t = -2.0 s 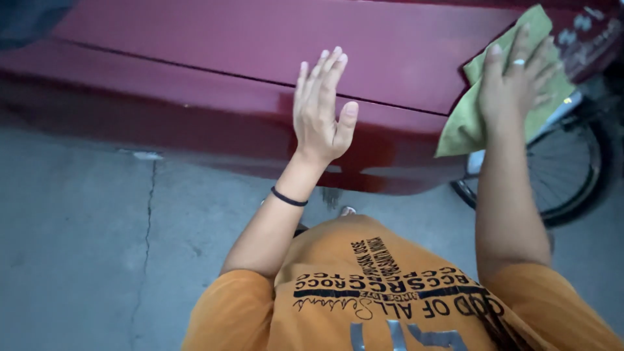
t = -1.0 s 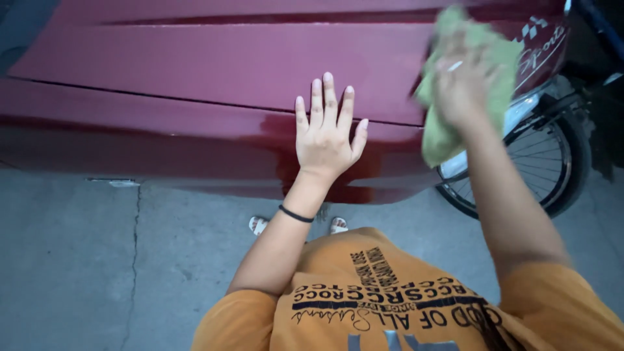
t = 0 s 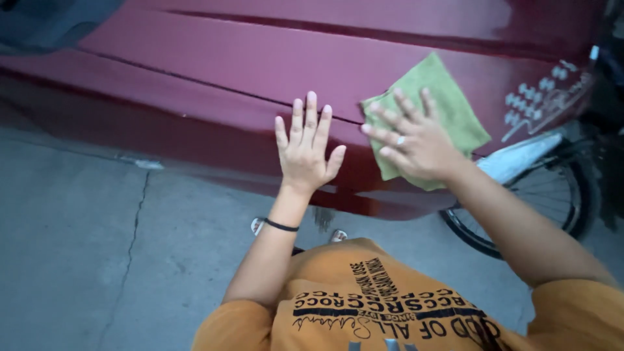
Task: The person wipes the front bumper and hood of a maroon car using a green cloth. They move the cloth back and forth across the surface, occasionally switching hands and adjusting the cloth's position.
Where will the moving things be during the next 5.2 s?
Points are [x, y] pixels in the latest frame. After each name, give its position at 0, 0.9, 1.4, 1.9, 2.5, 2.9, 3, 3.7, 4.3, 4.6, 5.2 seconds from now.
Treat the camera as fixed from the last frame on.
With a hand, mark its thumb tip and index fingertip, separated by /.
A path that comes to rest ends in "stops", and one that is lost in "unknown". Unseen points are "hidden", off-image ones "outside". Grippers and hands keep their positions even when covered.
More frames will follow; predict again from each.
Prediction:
green cloth: [424, 122] [372, 90] [344, 62] [291, 57] [526, 113] [441, 115] [515, 93] [451, 119] [415, 126] [475, 93] [218, 92]
left hand: [344, 141]/[326, 103] [292, 148]/[264, 105] [284, 143]/[252, 102] [281, 141]/[249, 100] [365, 131]/[349, 91] [370, 138]/[353, 93] [370, 143]/[353, 98] [361, 141]/[338, 104] [362, 148]/[342, 105] [350, 150]/[335, 106] [242, 78]/[218, 45]
right hand: [381, 149]/[364, 127] [325, 101]/[309, 70] [284, 59]/[274, 27] [243, 76]/[217, 47] [510, 77]/[525, 58] [417, 116]/[430, 94] [498, 67]/[508, 64] [418, 120]/[426, 81] [383, 139]/[374, 114] [438, 67]/[452, 39] [392, 95]/[384, 76]

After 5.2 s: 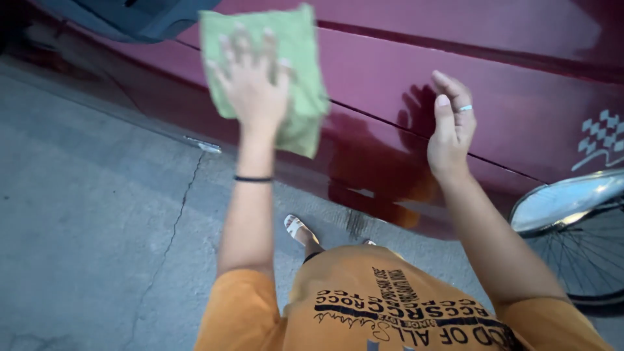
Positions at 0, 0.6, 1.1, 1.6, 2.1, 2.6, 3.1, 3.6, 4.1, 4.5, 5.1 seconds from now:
green cloth: [265, 76] [257, 73] [250, 80] [277, 89] [278, 90] [292, 94] [316, 98] [340, 110] [372, 132] [270, 100] [245, 102]
left hand: [291, 65]/[273, 29] [275, 59]/[255, 25] [292, 69]/[267, 33] [311, 81]/[292, 54] [307, 82]/[287, 54] [320, 92]/[307, 67] [347, 100]/[322, 61] [370, 117]/[350, 75] [397, 146]/[390, 107] [290, 81]/[253, 66] [242, 90]/[197, 98]
right hand: [444, 97]/[438, 76] [448, 95]/[436, 90] [453, 95]/[440, 87] [458, 95]/[448, 85] [466, 94]/[455, 84] [465, 96]/[453, 86] [462, 97]/[451, 87] [460, 97]/[450, 86] [455, 99]/[445, 90] [454, 92]/[443, 84] [370, 130]/[361, 120]

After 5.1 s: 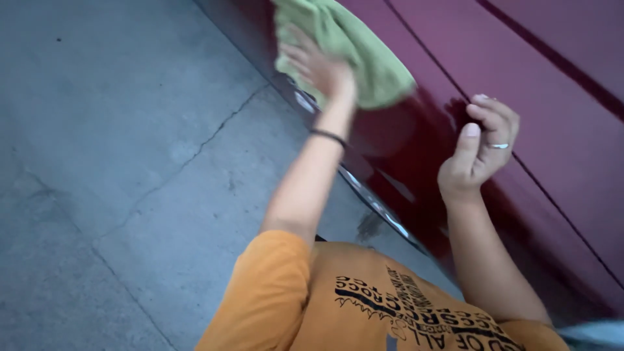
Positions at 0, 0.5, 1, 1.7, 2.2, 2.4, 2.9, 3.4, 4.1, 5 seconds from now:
green cloth: [336, 51] [304, 48] [307, 61] [291, 51] [316, 86] [288, 76] [287, 90] [392, 71] [370, 127] [376, 79]
left hand: [340, 38]/[293, 27] [290, 50]/[264, 12] [306, 45]/[273, 25] [283, 34]/[255, 16] [285, 51]/[261, 43] [268, 34]/[244, 21] [294, 75]/[257, 52] [411, 105]/[430, 63] [390, 147]/[397, 111] [404, 108]/[402, 51]
right hand: [478, 124]/[472, 110] [461, 91]/[460, 74] [418, 106]/[425, 92] [403, 123]/[412, 109] [371, 137]/[371, 128] [380, 140]/[379, 132] [420, 150]/[431, 141] [419, 157]/[429, 142] [421, 158]/[432, 146] [424, 160]/[437, 143]

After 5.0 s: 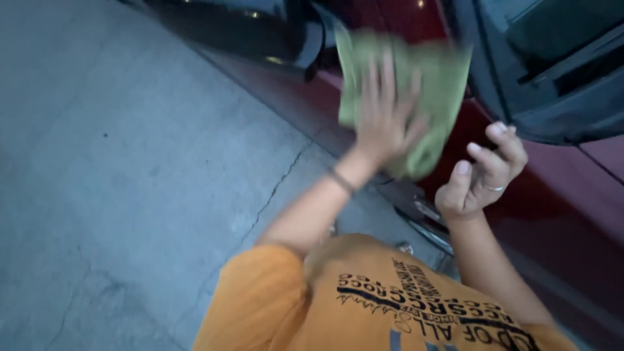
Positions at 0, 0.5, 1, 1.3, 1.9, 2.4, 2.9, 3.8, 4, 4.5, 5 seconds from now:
green cloth: [400, 98] [417, 68] [408, 63] [418, 112] [411, 66] [382, 48] [412, 104] [554, 160] outside outside [556, 160]
left hand: [432, 117]/[420, 69] [449, 88]/[439, 40] [442, 78]/[423, 28] [441, 135]/[450, 92] [438, 92]/[438, 44] [414, 45]/outside [431, 130]/[439, 93] [531, 166]/[557, 98] [540, 184]/[564, 152] [530, 175]/[549, 143] [522, 147]/[526, 100]
right hand: [463, 160]/[472, 142] [473, 160]/[482, 143] [476, 159]/[484, 142] [472, 159]/[478, 143] [489, 154]/[495, 138] [508, 154]/[518, 139] [513, 154]/[523, 139] [497, 160]/[514, 130] outside [623, 167]/outside [503, 152]/[518, 112]

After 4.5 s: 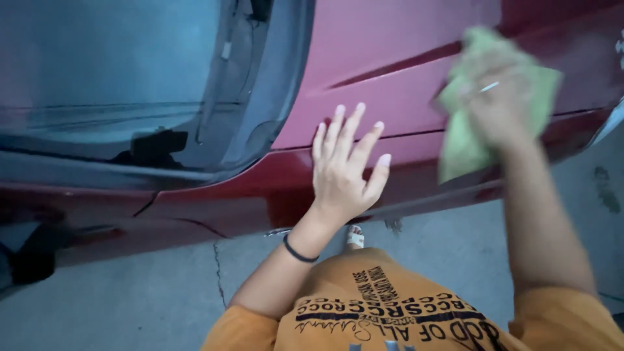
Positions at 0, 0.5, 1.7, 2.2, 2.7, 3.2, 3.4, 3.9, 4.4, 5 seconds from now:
green cloth: [493, 102] [405, 126] [473, 122] [521, 94] [560, 54] [321, 125] [218, 126] [379, 127] [501, 73] [487, 97]
left hand: [385, 159]/[381, 127] [362, 144]/[340, 105] [314, 120]/[287, 93] [381, 126]/[339, 105] [411, 139]/[380, 109] [362, 121]/[341, 93] [256, 105]/[228, 84] [365, 147]/[338, 116] [432, 140]/[420, 103] [459, 140]/[445, 105]
right hand: [459, 95]/[468, 58] [364, 141]/[355, 102] [450, 113]/[461, 91] [504, 71]/[510, 65] [539, 23]/outside [408, 81]/[400, 51] [410, 85]/[399, 57] [385, 135]/[369, 104] [483, 70]/[505, 48] [448, 106]/[476, 61]

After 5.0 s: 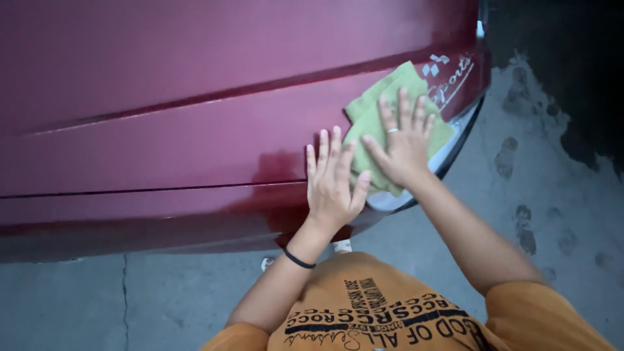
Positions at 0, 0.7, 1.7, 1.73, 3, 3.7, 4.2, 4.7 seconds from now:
green cloth: [397, 127] [425, 103] [202, 201] [185, 206] [235, 196] [154, 191] [241, 166] [291, 167]
left hand: [364, 172]/[348, 140] [368, 177]/[347, 146] [223, 177]/[171, 196] [210, 180]/[162, 202] [253, 168]/[202, 204] [153, 165]/[119, 210] [282, 157]/[213, 145] [266, 158]/[235, 113]
right hand: [365, 135]/[384, 95] [418, 93]/[442, 61] [272, 154]/[256, 134] [272, 155]/[256, 135] [230, 168]/[217, 146] [228, 164]/[216, 144] [276, 113]/[265, 97] [274, 117]/[264, 96]

